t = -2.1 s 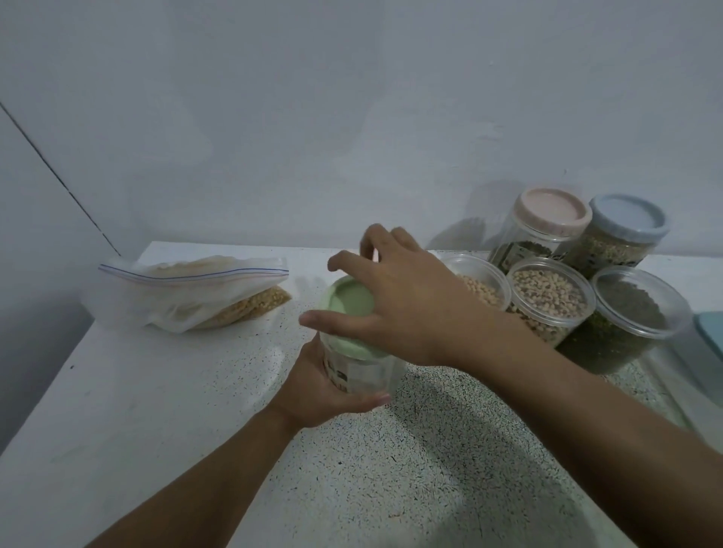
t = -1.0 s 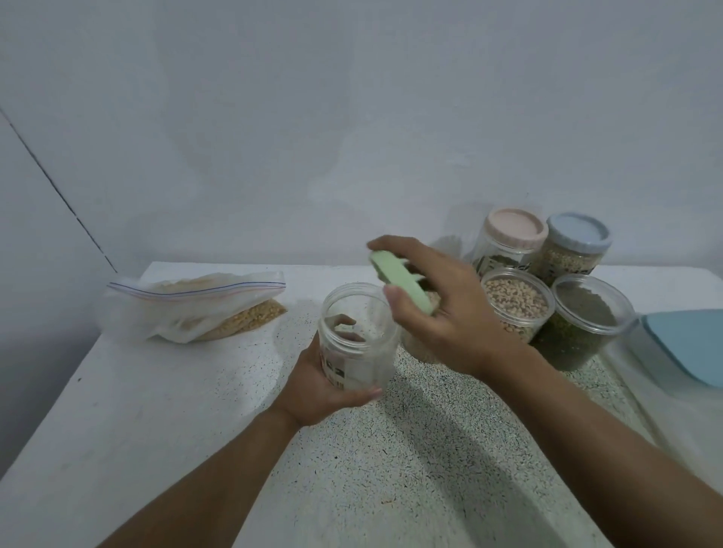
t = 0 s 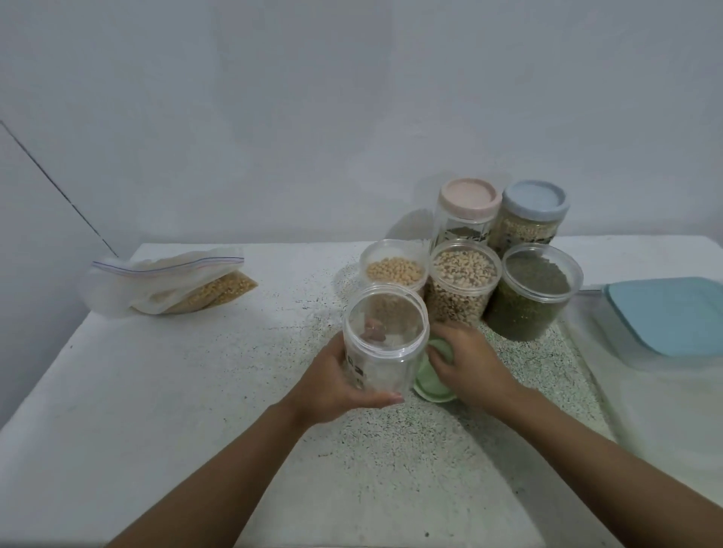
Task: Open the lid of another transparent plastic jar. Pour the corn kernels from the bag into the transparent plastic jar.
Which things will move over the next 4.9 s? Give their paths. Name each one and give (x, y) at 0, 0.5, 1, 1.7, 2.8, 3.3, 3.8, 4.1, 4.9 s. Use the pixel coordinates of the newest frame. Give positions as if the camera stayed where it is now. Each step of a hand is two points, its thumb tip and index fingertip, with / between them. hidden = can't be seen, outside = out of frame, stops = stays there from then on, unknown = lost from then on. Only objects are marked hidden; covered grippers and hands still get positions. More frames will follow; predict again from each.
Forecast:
transparent plastic jar with label: (385, 342) (431, 351) (344, 324) stops
green round jar lid: (436, 373) (477, 380) stops
zip bag of corn kernels: (172, 282) (172, 282) (172, 282) (174, 284) (130, 268) (172, 306) (225, 339) (234, 355) (234, 332)
left hand: (393, 399)/(381, 335) (416, 424)/(405, 330) (208, 293)/(210, 294) (151, 261)/(166, 258) (152, 229)/(131, 238) (176, 214)/(150, 227) (216, 248)/(222, 276) (218, 288)/(238, 307) (191, 282)/(188, 304)
right hand: (427, 350)/(414, 333) (454, 303)/(442, 300) (285, 241)/(286, 248) (177, 265)/(192, 251) (185, 222)/(179, 231) (193, 189)/(182, 195) (223, 235)/(219, 244) (226, 273)/(224, 283) (239, 259)/(253, 280)

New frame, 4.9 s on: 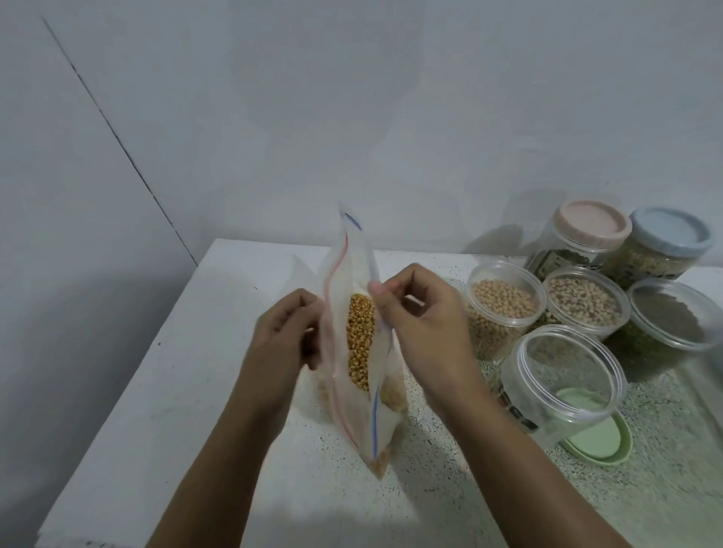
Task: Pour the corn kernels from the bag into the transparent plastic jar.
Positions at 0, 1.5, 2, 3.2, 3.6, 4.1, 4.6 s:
zip bag of corn kernels: (361, 362) (353, 348) (336, 321) (322, 287) (319, 290) (328, 297) (329, 297)
left hand: (319, 304)/(326, 332) (347, 298)/(363, 290) (303, 261)/(313, 268) (250, 224)/(258, 235) (229, 236)/(245, 240) (222, 256)/(242, 271) (235, 269)/(261, 270)
right hand: (373, 284)/(388, 309) (355, 229)/(359, 247) (331, 190)/(329, 209) (335, 139)/(335, 169) (331, 159)/(332, 187) (344, 177)/(349, 197) (338, 194)/(339, 198)

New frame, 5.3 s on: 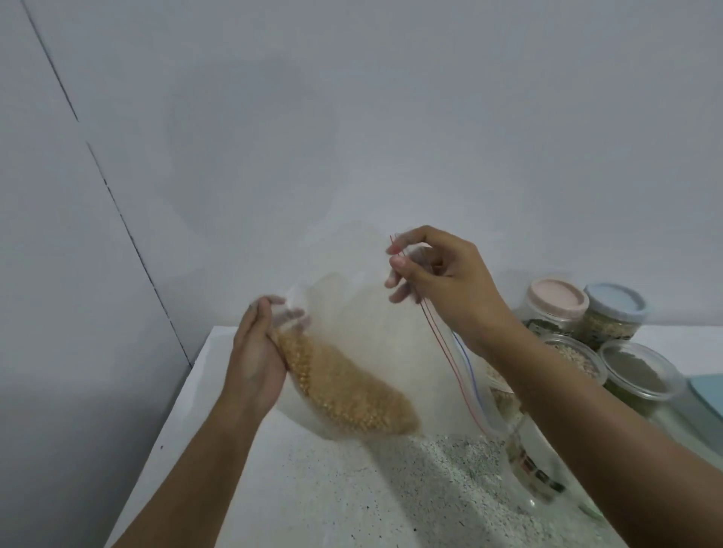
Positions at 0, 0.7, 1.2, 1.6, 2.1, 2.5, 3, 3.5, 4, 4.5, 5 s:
zip bag of corn kernels: (371, 356) (445, 304) (488, 297) (506, 287) (532, 296) (545, 299) (557, 301) (566, 304) (573, 302) (591, 306) (600, 310)
left hand: (269, 299)/(287, 305) (293, 214)/(316, 221) (339, 189)/(355, 195) (358, 167)/(379, 175) (388, 154)/(411, 166) (397, 143)/(429, 157) (414, 138)/(452, 154) (421, 135)/(459, 154) (439, 125)/(469, 144) (457, 115)/(504, 141) (462, 112)/(512, 139)
right hand: (396, 258)/(393, 258) (538, 172)/(539, 177) (600, 180)/(600, 180) (634, 177)/(634, 177) (679, 188)/(679, 189) (705, 199)/(701, 199) (721, 208)/outside outside outside outside outside

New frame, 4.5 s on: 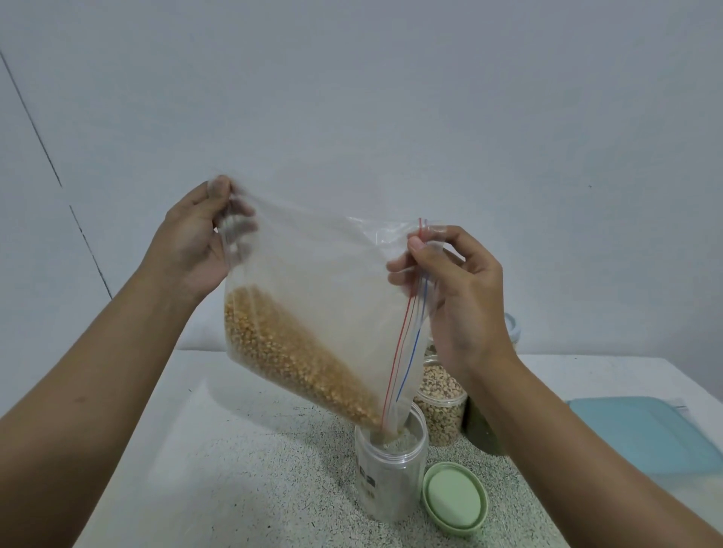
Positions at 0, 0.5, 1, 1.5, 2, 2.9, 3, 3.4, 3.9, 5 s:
right hand: (411, 246)/(413, 247) (413, 246)/(418, 247) (414, 247)/(422, 249) (411, 244)/(419, 245) (413, 247)/(420, 249) (419, 251)/(429, 256) (419, 251)/(428, 256) (415, 247)/(425, 253) (411, 246)/(425, 251) (416, 245)/(430, 248)

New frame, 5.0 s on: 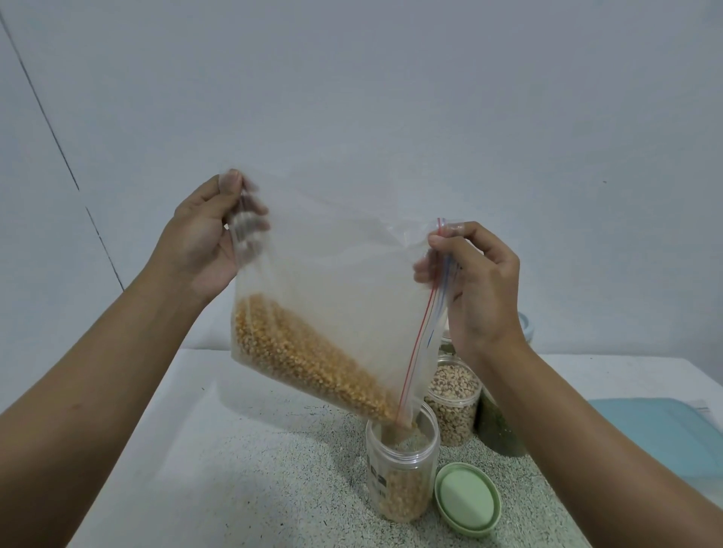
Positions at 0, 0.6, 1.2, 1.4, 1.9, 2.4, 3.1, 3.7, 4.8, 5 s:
zip bag of corn kernels: (332, 301) (335, 302) (341, 303) (341, 306) (335, 304) (327, 301) (316, 297) (309, 295) (321, 293) (328, 295)
left hand: (243, 175)/(257, 190) (248, 170)/(263, 185) (255, 172)/(274, 187) (256, 172)/(274, 189) (243, 172)/(259, 188) (231, 170)/(249, 183) (223, 157)/(241, 173) (214, 146)/(233, 162) (227, 150)/(245, 169) (237, 155)/(256, 174)
right hand: (427, 244)/(442, 247) (433, 247)/(449, 252) (442, 247)/(456, 253) (442, 250)/(457, 255) (433, 245)/(447, 251) (425, 239)/(438, 245) (415, 237)/(429, 242) (413, 232)/(427, 239) (425, 232)/(438, 238) (432, 237)/(443, 243)

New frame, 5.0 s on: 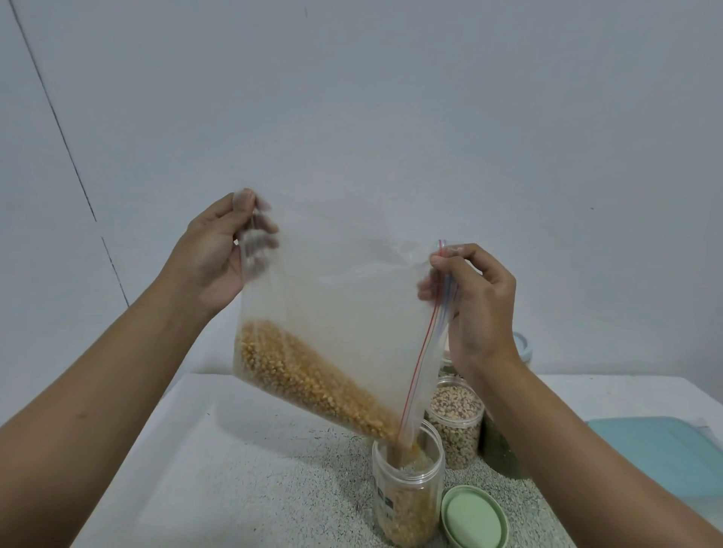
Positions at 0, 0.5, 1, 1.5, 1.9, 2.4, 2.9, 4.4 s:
left hand: (254, 192)/(271, 209) (268, 197)/(283, 215) (266, 201)/(281, 218) (272, 202)/(289, 221) (274, 200)/(288, 219) (269, 196)/(284, 214) stops
right hand: (431, 263)/(441, 269) (440, 267)/(452, 272) (438, 269)/(451, 275) (440, 272)/(452, 277) (441, 273)/(454, 279) (441, 271)/(454, 277) (440, 268)/(454, 274) (436, 274)/(451, 280)

